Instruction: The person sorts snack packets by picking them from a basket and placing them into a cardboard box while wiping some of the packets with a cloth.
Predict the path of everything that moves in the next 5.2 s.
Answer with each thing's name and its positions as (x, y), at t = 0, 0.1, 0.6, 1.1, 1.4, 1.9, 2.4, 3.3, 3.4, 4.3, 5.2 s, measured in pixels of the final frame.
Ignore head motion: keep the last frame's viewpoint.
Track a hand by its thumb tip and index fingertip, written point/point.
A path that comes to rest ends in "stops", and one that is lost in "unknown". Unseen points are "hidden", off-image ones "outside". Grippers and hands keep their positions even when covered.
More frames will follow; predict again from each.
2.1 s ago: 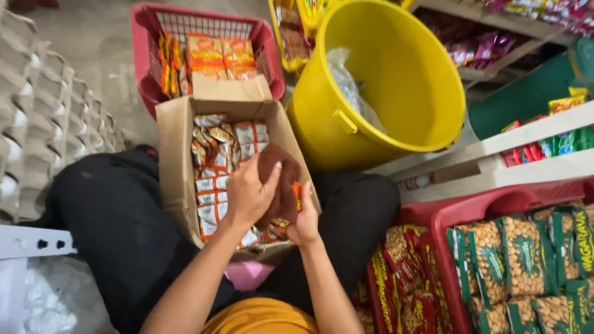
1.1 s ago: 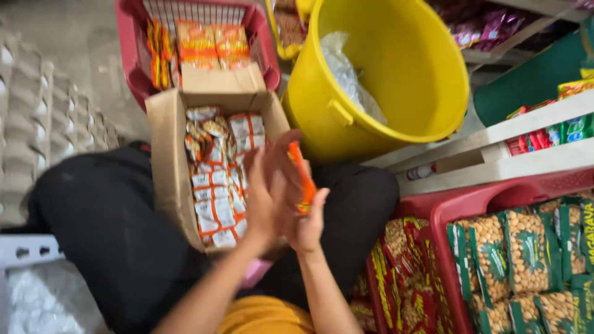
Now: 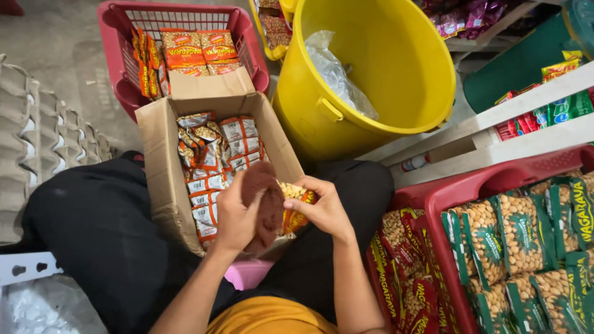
brown cloth: (264, 202) (246, 188) (255, 206) (261, 215) (264, 227) (257, 220) (249, 224) (254, 203) (252, 210) (263, 177) (217, 181)
orange Nagaraya snack packet: (295, 206) (291, 205) (286, 190) (286, 196) (286, 210) (291, 240) (285, 209) (279, 202) (279, 203) (284, 156) (285, 190)
left hand: (267, 192)/(260, 171) (240, 174)/(234, 162) (260, 200)/(254, 181) (263, 197)/(258, 187) (261, 217)/(256, 204) (265, 212)/(262, 188) (254, 214)/(253, 197) (262, 194)/(257, 178) (256, 186)/(252, 178) (282, 191)/(261, 156) (267, 204)/(269, 185)
right hand: (286, 202)/(292, 196) (291, 197)/(296, 193) (290, 187)/(293, 177) (286, 183)/(282, 178) (289, 180)/(284, 182) (259, 199)/(263, 197) (289, 169)/(288, 173) (284, 197)/(273, 192) (287, 196)/(273, 192) (301, 175)/(273, 166) (315, 164)/(292, 163)

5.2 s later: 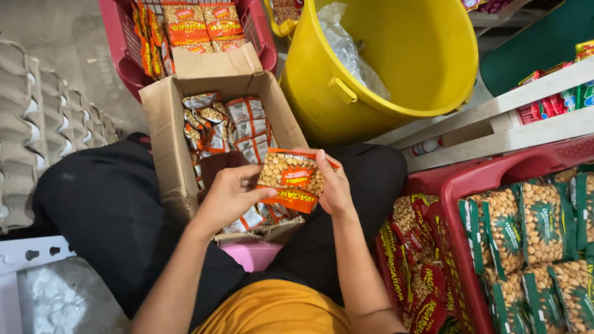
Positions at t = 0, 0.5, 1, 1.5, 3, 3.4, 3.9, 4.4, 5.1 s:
orange Nagaraya snack packet: (292, 179) (287, 154) (296, 165) (289, 162) (289, 188) (290, 188) (286, 175) (267, 152) (218, 100)
left hand: (275, 193)/(276, 174) (265, 174)/(265, 154) (276, 186)/(261, 151) (276, 188)/(272, 171) (275, 190)/(273, 186) (282, 187)/(278, 173) (277, 184)/(274, 177) (263, 178)/(258, 155) (193, 108)/(197, 103)
right hand: (322, 152)/(299, 151) (291, 171)/(301, 148) (283, 182)/(292, 156) (286, 188)/(289, 172) (286, 189)/(285, 175) (288, 185)/(287, 179) (302, 161)/(298, 159) (271, 175)/(273, 164) (226, 109)/(222, 81)

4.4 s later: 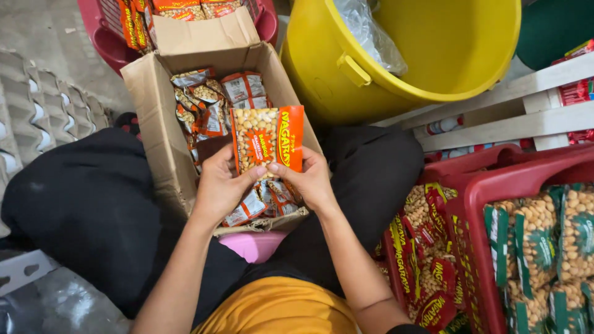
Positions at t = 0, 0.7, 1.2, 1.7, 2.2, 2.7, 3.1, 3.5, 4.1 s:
brown cloth: (213, 150) (213, 150) (213, 150) (213, 150) (213, 150) (221, 166) (217, 126) (175, 195) (238, 174)
orange Nagaraya snack packet: (267, 141) (211, 81) (227, 16) (228, 59) (226, 44) hidden hidden hidden hidden
orange Nagaraya snack packet: hidden hidden hidden hidden hidden hidden hidden (269, 149) (280, 160)
open cardboard box: (219, 130) (219, 130) (225, 157) (230, 145) (225, 154) (228, 142) stops
left hand: (264, 170)/(258, 144) (183, 92)/(187, 86) (217, 17)/(214, 10) (234, 69)/(235, 70) (232, 48)/(218, 36) (246, 172)/(243, 154) (206, 141)/(207, 112) (198, 177)/(184, 142) (243, 168)/(235, 155)
right hand: (273, 166)/(275, 154) (221, 91)/(215, 58) (230, 99)/(229, 85) (232, 88)/(235, 77) (232, 88)/(235, 73) (245, 84)/(251, 59) (268, 195)/(273, 178) (262, 147)/(276, 152) (293, 156)/(290, 143)

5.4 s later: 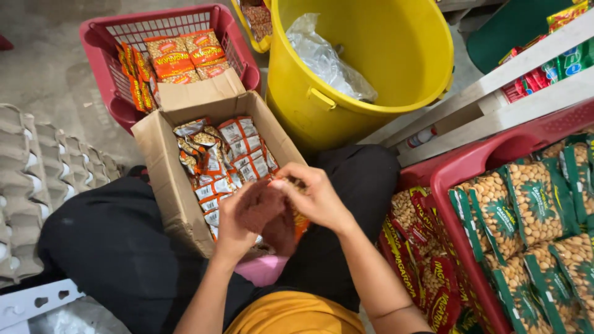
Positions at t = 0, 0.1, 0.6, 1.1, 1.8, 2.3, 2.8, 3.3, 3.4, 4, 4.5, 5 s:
brown cloth: (266, 213) (272, 215) (246, 181) (245, 171) (253, 190) (258, 197) (273, 212) (275, 216) (275, 215) (228, 204) (201, 205) (201, 205)
orange Nagaraya snack packet: (295, 212) (299, 199) (260, 156) (261, 165) (287, 199) (285, 197) (298, 194) (292, 206) (288, 192) (276, 188) (281, 171) (267, 178)
left hand: (272, 203)/(271, 185) (268, 205)/(268, 186) (274, 182)/(258, 155) (267, 172)/(261, 154) (255, 185)/(259, 179) (258, 192)/(259, 178) (273, 209)/(276, 192) (274, 212)/(274, 196) (275, 212)/(274, 194) (233, 191)/(227, 176) (251, 196)/(248, 166) (268, 197)/(259, 175)
right hand: (275, 184)/(279, 183) (294, 165)/(293, 172) (282, 182)/(279, 178) (276, 185)/(268, 163) (276, 196)/(275, 183) (280, 188)/(279, 178) (301, 167)/(302, 171) (284, 186)/(284, 186) (280, 185)/(284, 185) (281, 209)/(280, 183) (296, 186)/(293, 171) (291, 196)/(290, 182)

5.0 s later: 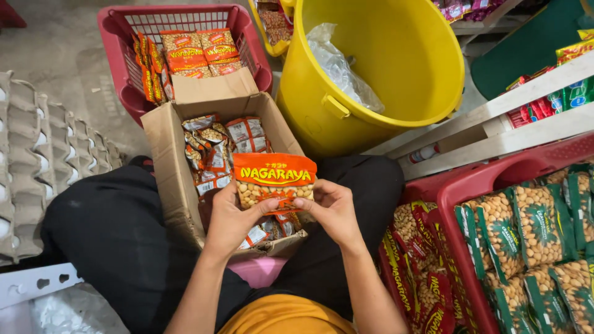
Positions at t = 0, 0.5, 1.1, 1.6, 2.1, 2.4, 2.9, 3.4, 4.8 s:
brown cloth: (209, 206) (209, 206) (235, 218) (252, 207) (295, 150) (279, 161) (269, 203) (279, 170) (227, 197)
orange Nagaraya snack packet: (275, 183) (278, 183) (310, 179) (334, 171) (323, 175) (313, 165) (310, 184) (319, 190) (251, 177)
left hand: (275, 201)/(268, 179) (275, 203)/(274, 193) (262, 198)/(244, 185) (247, 214)/(236, 205) (310, 171)/(292, 139) (308, 184)/(290, 154) (288, 200)/(278, 167) (306, 194)/(289, 161) (266, 197)/(260, 181)
right hand: (297, 202)/(297, 188) (297, 199)/(294, 186) (317, 184)/(313, 168) (357, 168)/(335, 157) (314, 186)/(303, 162) (324, 178)/(294, 166) (340, 169)/(316, 163) (329, 181)/(298, 168) (292, 190)/(290, 170)

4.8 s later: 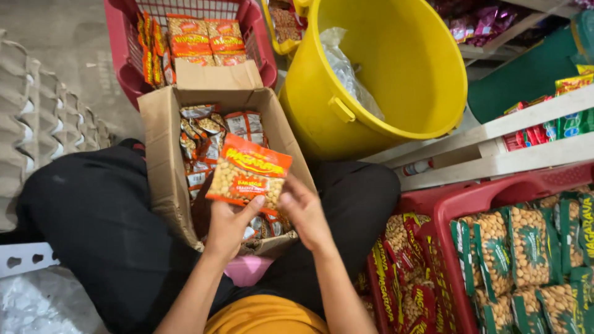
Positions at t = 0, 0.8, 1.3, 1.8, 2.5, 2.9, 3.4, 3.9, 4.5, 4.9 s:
brown cloth: (204, 212) (204, 212) (204, 212) (204, 212) (204, 212) (204, 212) (204, 212) (204, 212) (204, 212) (220, 185)
orange Nagaraya snack packet: (249, 174) (261, 186) (260, 195) (271, 186) (243, 140) (185, 25) (204, 72) (198, 107) (195, 72) (195, 72)
open cardboard box: (221, 165) (221, 165) (221, 165) (221, 165) (221, 165) (220, 177) (223, 170) (222, 159) (216, 159) (224, 152)
left hand: (262, 197)/(258, 180) (257, 207)/(248, 190) (265, 219)/(261, 200) (267, 200)/(267, 190) (231, 145)/(227, 129) (192, 26)/(184, 15) (193, 65)/(197, 62) (189, 95)/(189, 97) (174, 33)/(173, 31) (233, 202)/(234, 186)
right hand: (290, 194)/(289, 172) (274, 209)/(272, 199) (278, 212)/(275, 198) (278, 198)/(279, 183) (246, 150)/(245, 125) (248, 75)/(263, 73) (233, 114)/(233, 105) (237, 117)/(235, 113) (224, 104)/(231, 89) (250, 137)/(255, 129)

